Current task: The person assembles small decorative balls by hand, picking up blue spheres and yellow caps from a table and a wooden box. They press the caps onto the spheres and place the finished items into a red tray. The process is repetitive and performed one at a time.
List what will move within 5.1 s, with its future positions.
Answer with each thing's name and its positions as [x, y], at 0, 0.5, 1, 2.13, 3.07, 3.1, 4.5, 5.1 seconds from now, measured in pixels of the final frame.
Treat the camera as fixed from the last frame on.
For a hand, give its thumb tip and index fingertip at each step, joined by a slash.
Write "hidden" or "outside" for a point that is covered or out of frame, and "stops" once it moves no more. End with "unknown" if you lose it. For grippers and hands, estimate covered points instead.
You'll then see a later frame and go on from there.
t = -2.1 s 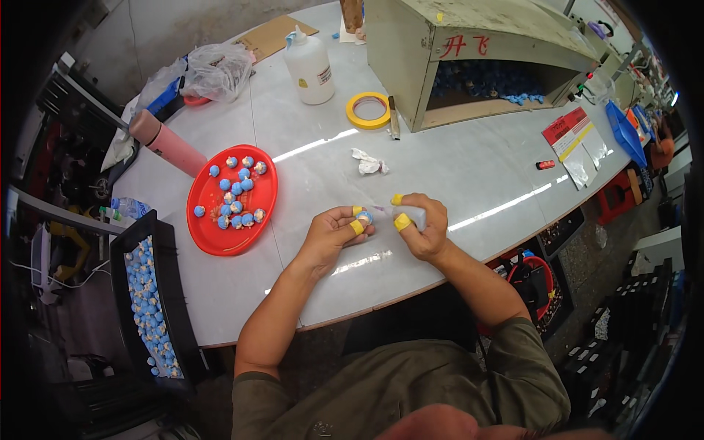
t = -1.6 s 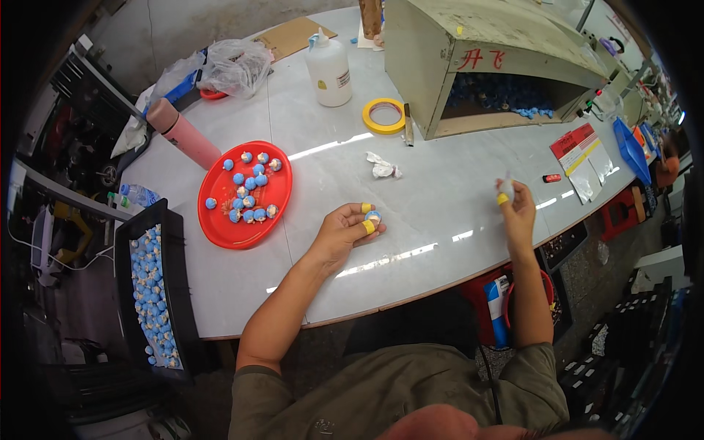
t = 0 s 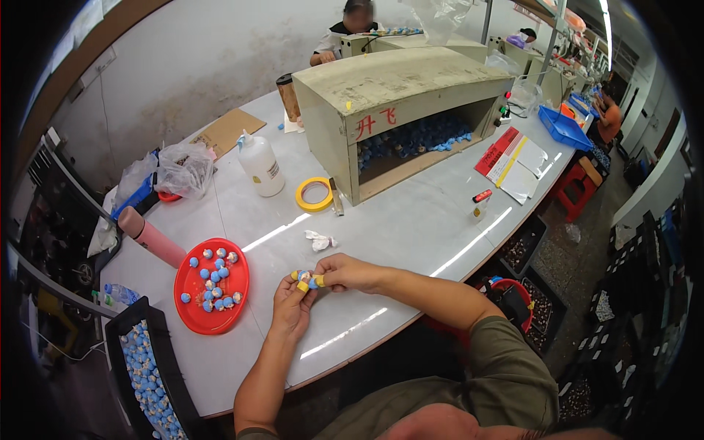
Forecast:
blue and cream decorative ball: [305, 277] [302, 278] [317, 276] [319, 275] [321, 278] [321, 277] hidden hidden
left hand: [304, 280]/[301, 274] [297, 279]/[299, 273] [309, 280]/[313, 272] [316, 279]/[320, 273] [317, 279]/[321, 274] [317, 279]/[321, 274] [322, 272]/[325, 275] [323, 274]/[327, 278]
right hand: [321, 277]/[321, 279] [313, 283]/[309, 268] [323, 278]/[319, 266] [328, 276]/[320, 267] [332, 275]/[321, 267] [331, 275]/[322, 267] [328, 263]/[337, 273] [329, 268]/[337, 277]

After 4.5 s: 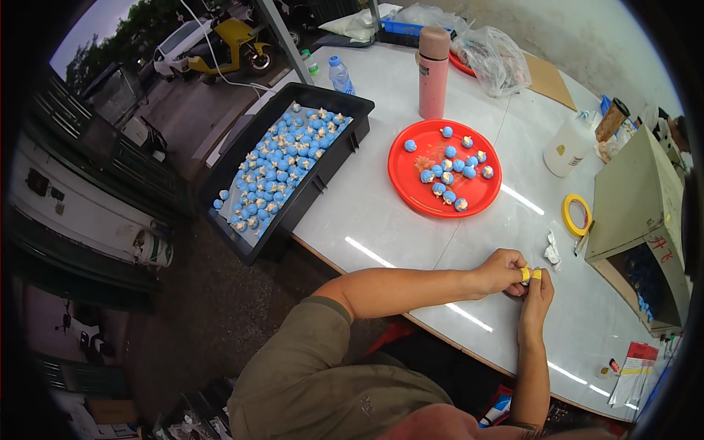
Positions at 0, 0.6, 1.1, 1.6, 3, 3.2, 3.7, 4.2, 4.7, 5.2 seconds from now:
left hand: [530, 271]/[527, 275] [528, 273]/[525, 278] [529, 273]/[525, 277] [522, 255]/[523, 254] [514, 265]/[519, 260] stops
right hand: [537, 270]/[532, 285] [533, 274]/[530, 287] [534, 273]/[528, 286] [529, 268]/[531, 261] [525, 279]/[524, 266] [525, 275]/[522, 267] stops

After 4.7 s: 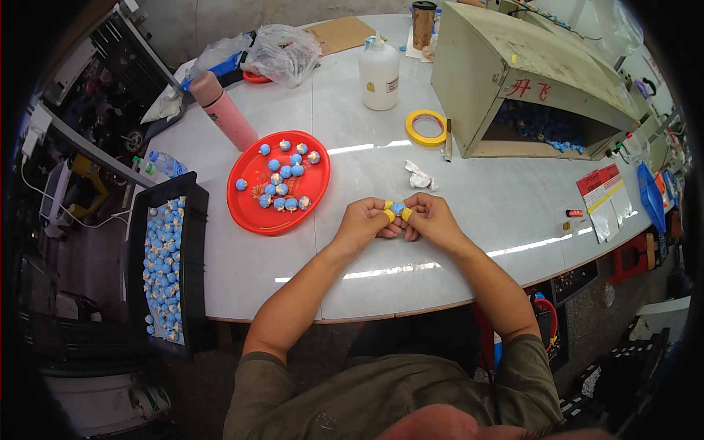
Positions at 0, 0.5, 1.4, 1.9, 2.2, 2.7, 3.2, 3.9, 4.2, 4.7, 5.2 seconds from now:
blue and cream decorative ball: [397, 209] [397, 209] [397, 208] [397, 206] [398, 206] [397, 206] [397, 206] [341, 180] [299, 182] stops
left hand: [390, 213]/[395, 209] [391, 213]/[396, 208] [395, 211]/[396, 210] [392, 213]/[394, 205] [390, 213]/[393, 205] [390, 211]/[393, 203] [390, 211]/[395, 204] [335, 182]/[347, 178] [326, 182]/[344, 175] [370, 196]/[382, 195] [376, 203]/[385, 202]
right hand: [404, 211]/[402, 210] [406, 213]/[402, 211] [404, 212]/[401, 209] [405, 210]/[401, 206] [405, 210]/[400, 206] [405, 211]/[401, 205] [406, 212]/[402, 206] [407, 209]/[408, 192] [413, 204]/[413, 189] [471, 162]/[472, 156] [481, 127]/[481, 110]

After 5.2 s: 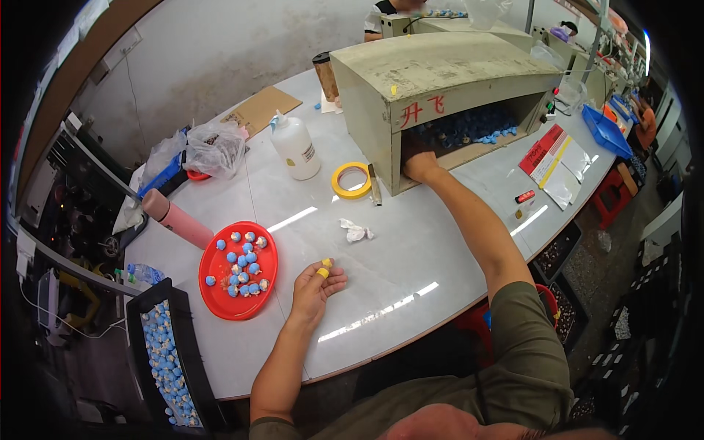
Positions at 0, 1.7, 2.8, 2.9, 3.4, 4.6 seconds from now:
blue and cream decorative ball: hidden [370, 263] [340, 265] [339, 265] [344, 269] [359, 281]
small blue cap piece: hidden [366, 276] [417, 244] stops
crumpled white tissue: [355, 231] [355, 231] [352, 226] [351, 227] [348, 180] [346, 182]
left hand: [324, 266]/[333, 262] [362, 285]/[360, 272] [338, 267]/[338, 260] [338, 268]/[338, 260] [343, 272]/[344, 262] [354, 282]/[359, 272]
right hand: [405, 156]/[400, 140] [370, 267]/[372, 260] [365, 228]/[364, 212] [363, 228]/[361, 213] [367, 200]/[365, 183] [503, 223]/[516, 212]

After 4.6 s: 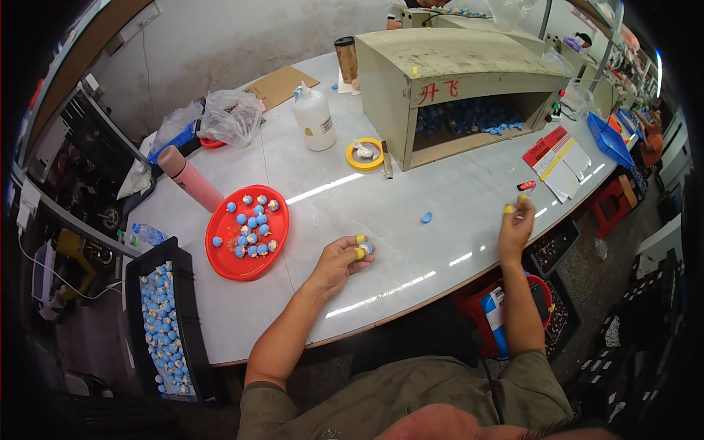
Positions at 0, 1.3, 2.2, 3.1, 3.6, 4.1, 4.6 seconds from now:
small translucent glue bottle: [521, 202] [403, 252] [397, 263] [395, 271] [396, 267] stops
blue and cream decorative ball: [366, 249] [370, 255] stops
left hand: [362, 249]/[367, 240] [368, 256]/[373, 251] stops
right hand: [505, 207]/[519, 198] [396, 256]/[397, 243] [391, 266]/[394, 257] [390, 270]/[393, 262] [390, 268]/[394, 260] stops

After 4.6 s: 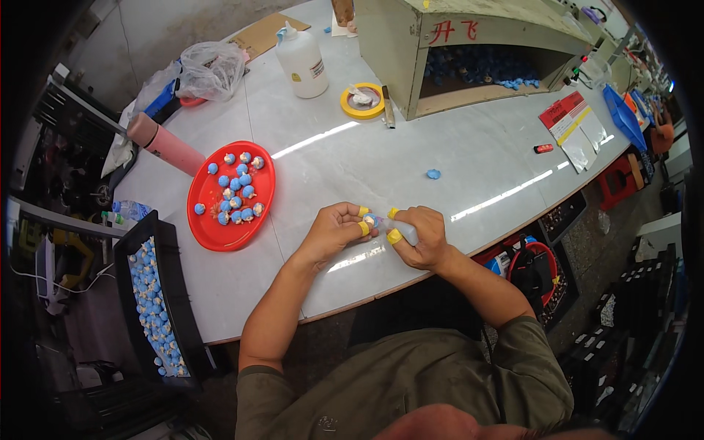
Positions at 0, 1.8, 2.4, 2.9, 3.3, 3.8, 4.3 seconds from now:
small translucent glue bottle: [401, 230] [523, 166] stops
blue and cream decorative ball: [368, 221] [360, 207] [354, 195] [351, 193] stops
small blue cap piece: [432, 174] [434, 172] [383, 232] [384, 249] [389, 205] [365, 186] [356, 187]
left hand: [370, 223]/[371, 216] [362, 211]/[360, 201] [354, 197]/[351, 193] unknown
right hand: [392, 231]/[397, 220] [428, 173]/[437, 165] [366, 190]/[365, 182] [392, 269]/[380, 261] [385, 212]/[383, 201] [360, 185]/[357, 179] [359, 190]/[355, 180]

